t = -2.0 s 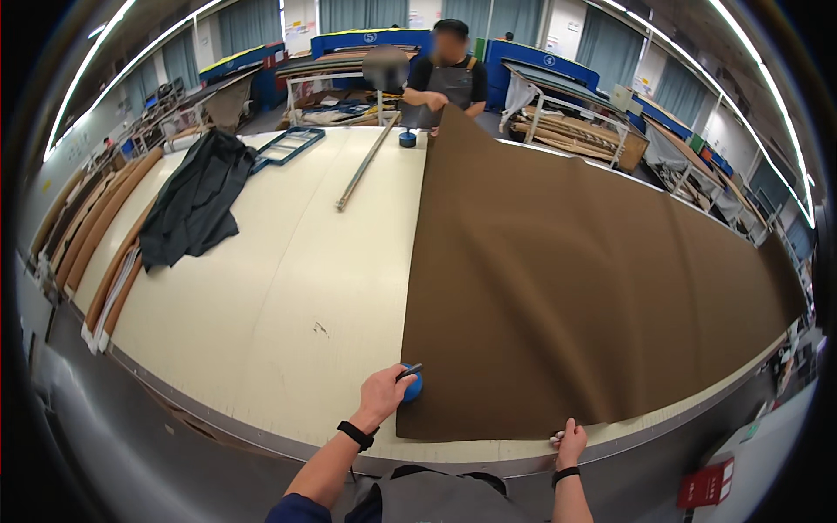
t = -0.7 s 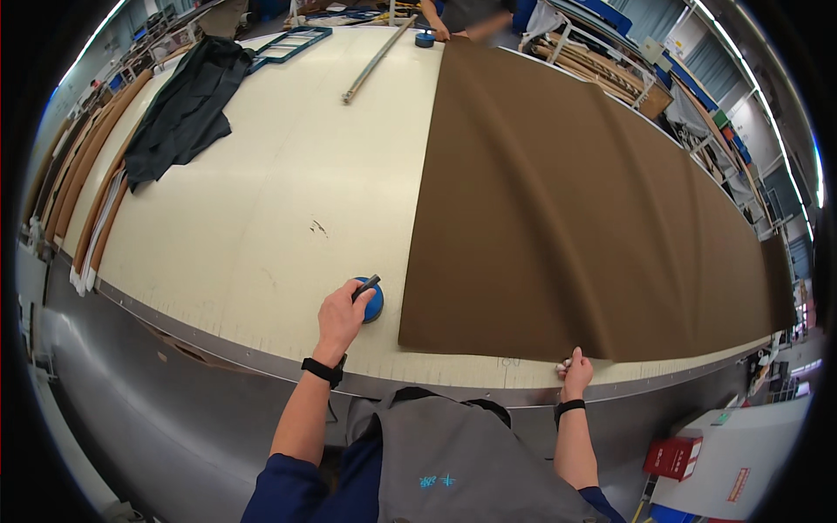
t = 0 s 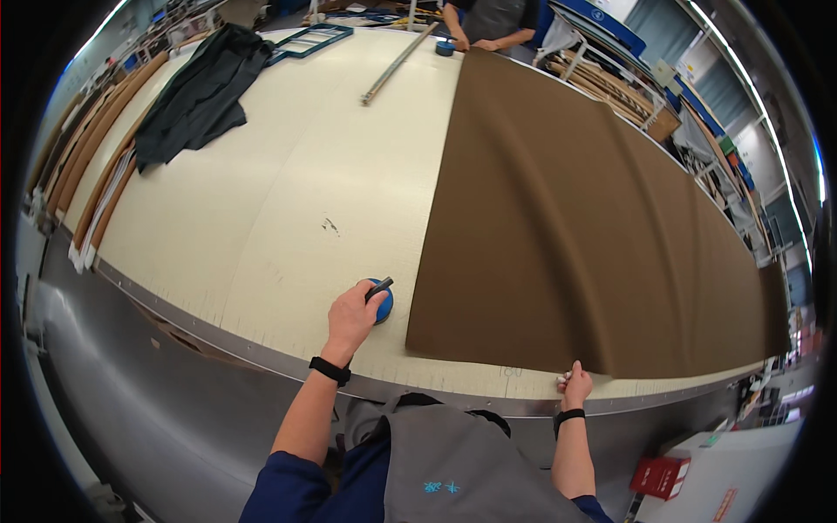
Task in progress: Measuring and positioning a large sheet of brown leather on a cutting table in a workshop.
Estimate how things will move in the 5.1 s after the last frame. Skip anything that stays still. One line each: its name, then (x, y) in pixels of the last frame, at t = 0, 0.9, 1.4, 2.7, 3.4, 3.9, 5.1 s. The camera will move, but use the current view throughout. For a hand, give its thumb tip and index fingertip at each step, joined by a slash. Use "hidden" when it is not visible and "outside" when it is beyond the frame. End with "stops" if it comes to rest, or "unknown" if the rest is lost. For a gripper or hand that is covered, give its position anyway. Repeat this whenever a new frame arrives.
large brown leather sheet: (602, 235) (639, 241) (650, 240) (665, 257) (676, 266) (661, 255) (661, 255)
round blue weight with T-handle: (378, 301) (423, 270) (436, 276) (456, 291) (453, 297) (483, 303) hidden
left hand: (383, 292)/(374, 291) (410, 256)/(403, 255) (423, 260)/(414, 260) (439, 271)/(433, 270) (435, 283)/(431, 277) (456, 280)/(452, 250) (650, 404)/(655, 396)
right hand: (578, 360)/(570, 372) (566, 362)/(559, 374) (562, 363)/(554, 372) (559, 359)/(551, 369) (559, 358)/(550, 368) (540, 464)/(530, 466) (567, 512)/(561, 511)

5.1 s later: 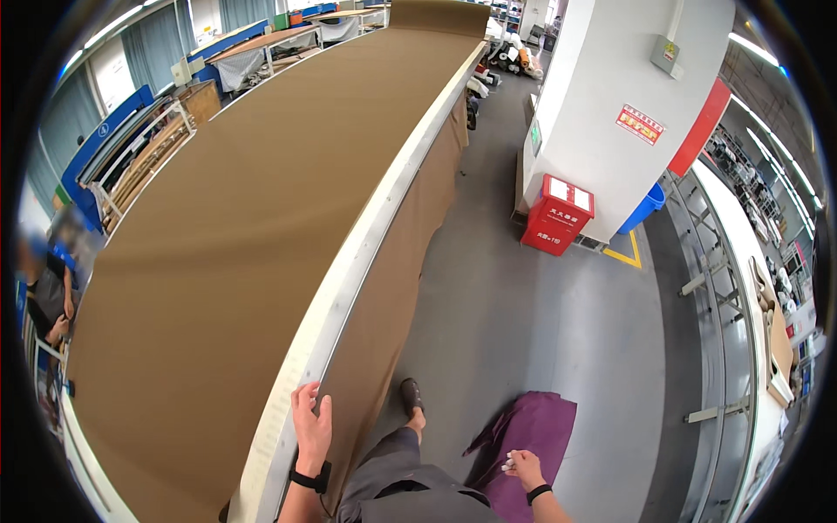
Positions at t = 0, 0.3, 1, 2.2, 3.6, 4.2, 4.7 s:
large brown leather sheet: (275, 190) (275, 190) (275, 190) (350, 100) (382, 87) (403, 62) (407, 60)
left hand: (325, 401)/(317, 386) (367, 280)/(360, 270) (376, 187)/(376, 203) (391, 148)/(389, 150) (408, 134)/(410, 136) (426, 91)/(424, 95) (428, 81)/(426, 83)
right hand: (514, 452)/(509, 456) (543, 399)/(538, 405) (502, 155)/(497, 160) (418, 80)/(413, 85) (478, 107)/(477, 114) (478, 82)/(475, 86) (457, 66)/(452, 72)

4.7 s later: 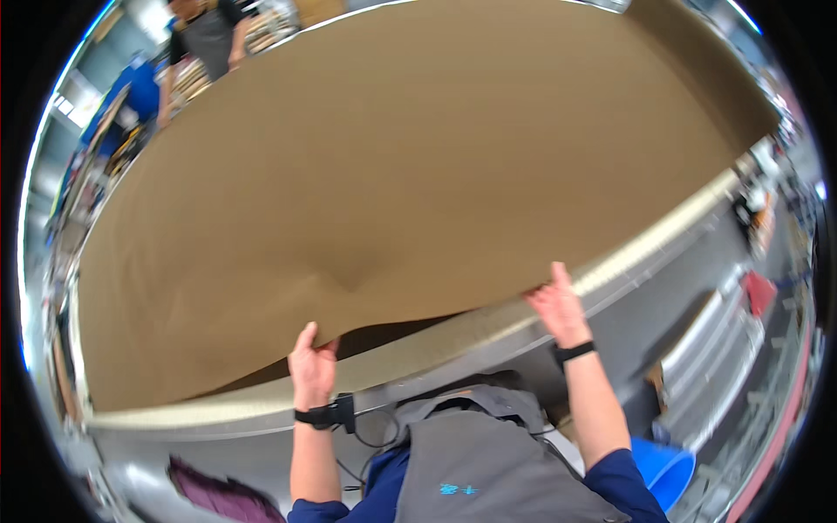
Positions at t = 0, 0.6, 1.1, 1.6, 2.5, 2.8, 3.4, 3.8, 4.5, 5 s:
large brown leather sheet: (379, 177) (332, 204) (447, 138) (542, 98) (602, 101) (594, 108) (665, 100) (657, 111) (656, 114) (656, 103)
left hand: (309, 324)/(312, 316) (350, 336)/(354, 333) (411, 317)/(414, 314) (546, 242)/(545, 245) (640, 187)/(636, 189) (663, 185)/(659, 186) (677, 178)/(670, 179) (677, 182)/(671, 183) (691, 190)/(691, 198) (693, 190)/(695, 202)
right hand: (561, 263)/(538, 263) (585, 236)/(573, 241) (597, 270)/(583, 282) (685, 322)/(674, 323) (757, 225)/(750, 226) (737, 181)/(734, 181) (739, 128)/(732, 128) (728, 160)/(727, 168) (729, 165)/(729, 171) (726, 166)/(730, 174)

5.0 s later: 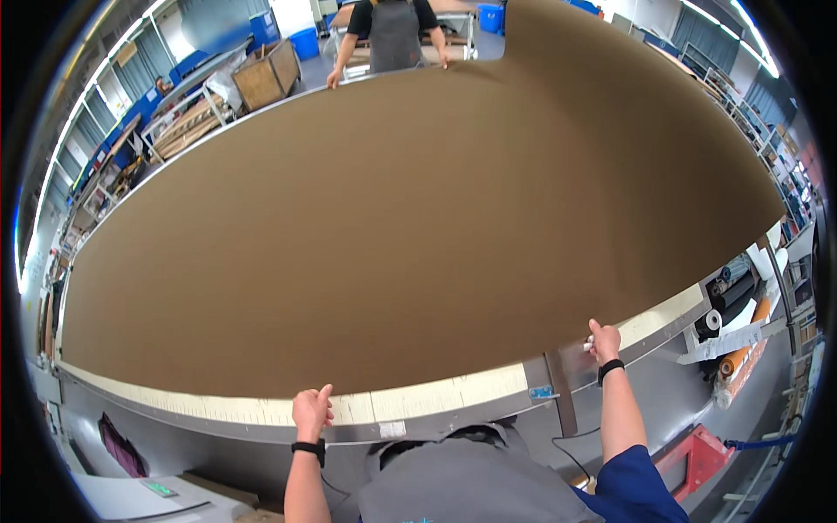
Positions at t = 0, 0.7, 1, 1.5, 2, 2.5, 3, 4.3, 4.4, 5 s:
large brown leather sheet: (340, 235) (333, 220) (367, 216) (250, 320) stops
left hand: (329, 386)/(327, 404) (368, 367)/(340, 346) (416, 380)/(400, 349) unknown
right hand: (591, 319)/(595, 335) (587, 324)/(594, 339) (586, 323)/(595, 338) (594, 329)/(606, 322) (595, 322)/(602, 317) (593, 321)/(601, 317) (600, 322)/(614, 312) (622, 308)/(633, 302) stops

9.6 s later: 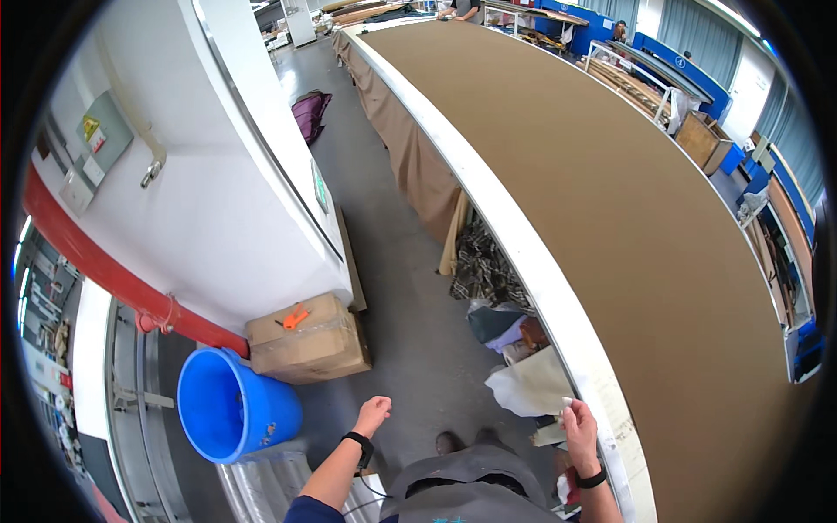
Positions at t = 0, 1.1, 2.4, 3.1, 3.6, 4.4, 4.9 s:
large brown leather sheet: (575, 177) (575, 177) (575, 177) (575, 177) (575, 177) (379, 22) (377, 24)
left hand: (389, 399)/(391, 401) (364, 221)/(363, 230) (312, 135)/(312, 140) (305, 108)/(306, 112) (312, 73)/(312, 76) (346, 39)/(348, 40) (350, 40)/(349, 42)
right hand: (566, 410)/(566, 403) (424, 149)/(423, 152) (353, 65)/(353, 68) (343, 48)/(343, 50) (349, 42)/(350, 44) (365, 37)/(366, 38) (365, 36)/(366, 38)

